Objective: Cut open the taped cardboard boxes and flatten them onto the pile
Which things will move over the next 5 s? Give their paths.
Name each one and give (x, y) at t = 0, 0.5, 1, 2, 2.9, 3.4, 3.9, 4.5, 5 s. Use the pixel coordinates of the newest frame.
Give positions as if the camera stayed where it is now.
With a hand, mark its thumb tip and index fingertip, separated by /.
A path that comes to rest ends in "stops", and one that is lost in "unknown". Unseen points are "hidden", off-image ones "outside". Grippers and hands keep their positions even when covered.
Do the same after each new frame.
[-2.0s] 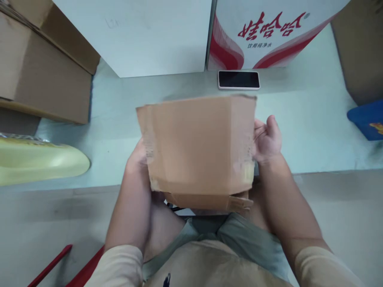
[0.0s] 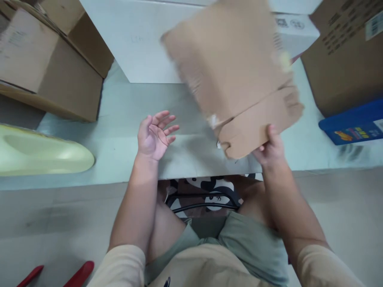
flattened brown cardboard box: (233, 76) (272, 70) (295, 67) stops
small taped cardboard box: (51, 70) (51, 70) (51, 70) (51, 70) (184, 133) (185, 140) (185, 149) stops
left hand: (152, 110)/(166, 114) (171, 114)/(179, 121) (182, 114)/(187, 121) (58, 115)/(93, 121) (48, 115)/(52, 101) (132, 103)/(149, 112) (167, 115)/(156, 106) (166, 118)/(161, 110) (168, 116)/(170, 111)

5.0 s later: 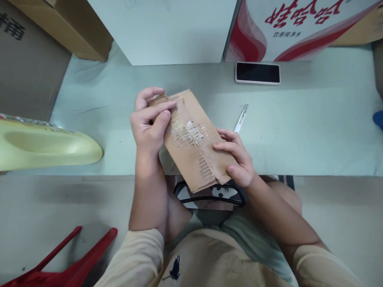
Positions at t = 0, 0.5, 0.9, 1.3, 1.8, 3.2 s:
left hand: (169, 111)/(173, 103) (176, 115)/(166, 117) (172, 115)/(168, 103) (171, 114)/(173, 107) (170, 116)/(174, 108) (171, 114)/(172, 113)
right hand: (225, 171)/(210, 149) (231, 162)/(221, 143) (239, 157)/(224, 144) (234, 158)/(221, 146) (236, 157)/(220, 155) (236, 170)/(218, 143)

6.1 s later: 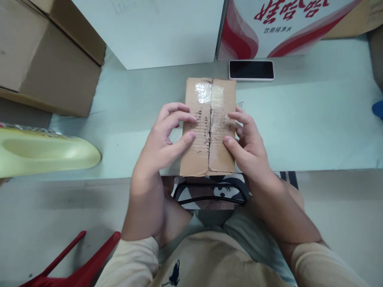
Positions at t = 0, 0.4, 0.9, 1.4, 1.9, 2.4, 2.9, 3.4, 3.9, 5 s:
small taped cardboard box: (209, 128) (207, 128) (203, 128) stops
left hand: (193, 134)/(196, 125) (195, 131)/(199, 133) (202, 120)/(196, 128) (208, 117)/(199, 127) (197, 118)/(191, 129) (199, 120)/(192, 131) (192, 117)/(192, 133) (188, 116)/(188, 136) (191, 117)/(190, 115) (197, 128)/(204, 122)
right hand: (223, 139)/(224, 118) (220, 140)/(219, 125) (217, 142)/(214, 129) (218, 141)/(215, 129) (216, 142)/(216, 129) (217, 142)/(216, 130) (217, 143)/(202, 136) (217, 143)/(202, 136) (218, 143)/(203, 137) (218, 144)/(205, 135)

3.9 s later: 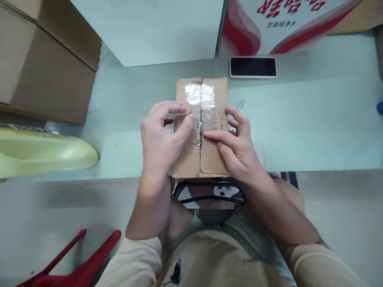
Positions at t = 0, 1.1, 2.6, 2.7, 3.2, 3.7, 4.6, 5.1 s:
small taped cardboard box: (200, 128) (200, 128) (201, 128) (201, 128) (201, 127) (202, 128) (199, 127) (209, 127)
white utility knife: (239, 108) (239, 108) (239, 108) (239, 108) (236, 122) (252, 118) (275, 121) (250, 157)
left hand: (190, 117)/(189, 115) (197, 128)/(204, 121) (199, 132)/(208, 121) (199, 131)/(208, 120) (197, 131)/(209, 119) (201, 133)/(205, 107) (194, 125)/(193, 109) (202, 132)/(201, 106)
right hand: (218, 143)/(202, 137) (218, 144)/(204, 135) (253, 122)/(241, 131) (240, 124)/(236, 131) (225, 136)/(229, 135) (244, 133)/(242, 120) (286, 116)/(280, 120) (234, 151)/(240, 144)

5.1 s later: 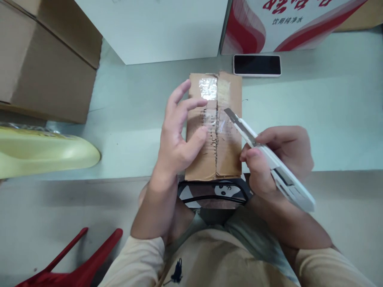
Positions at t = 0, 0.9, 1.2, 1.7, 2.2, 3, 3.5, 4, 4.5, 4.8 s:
white utility knife: (269, 159) (241, 159) (239, 157) (243, 155) (246, 160) (252, 165) (255, 168) (261, 178) (267, 192) (267, 188)
left hand: (208, 131)/(206, 104) (203, 127)/(212, 126) (201, 128)/(211, 126) (201, 125)/(211, 126) (201, 124)/(212, 125) (201, 125)/(211, 125) (203, 123)/(210, 125) (204, 122)/(210, 124) (231, 156)/(230, 114) (229, 155)/(221, 113)
right hand: (241, 151)/(246, 144) (223, 151)/(221, 141) (223, 149)/(221, 140) (224, 146)/(226, 139) (228, 152)/(229, 144) unknown

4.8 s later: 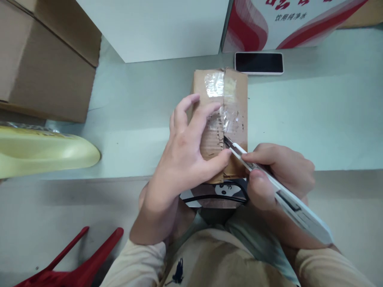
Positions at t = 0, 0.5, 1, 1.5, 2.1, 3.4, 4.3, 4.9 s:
small taped cardboard box: (221, 125) (224, 124) (213, 123) (212, 121) (210, 121) (214, 118) (213, 118) (211, 119)
white utility knife: (275, 189) (281, 189) (271, 185) (274, 185) (272, 184) (305, 165) (267, 139) (252, 129)
left hand: (232, 154)/(225, 111) (238, 163)/(229, 114) (196, 137)/(200, 93) (182, 135)/(193, 107) (186, 136)/(180, 94) (304, 219)/(279, 155) (242, 162)/(242, 120) (236, 155)/(240, 125)
right hand: (247, 169)/(241, 168) (252, 165)/(243, 165) (245, 168)/(239, 166) (247, 167)/(241, 166) (247, 168)/(241, 165) (280, 154)/(271, 144) unknown

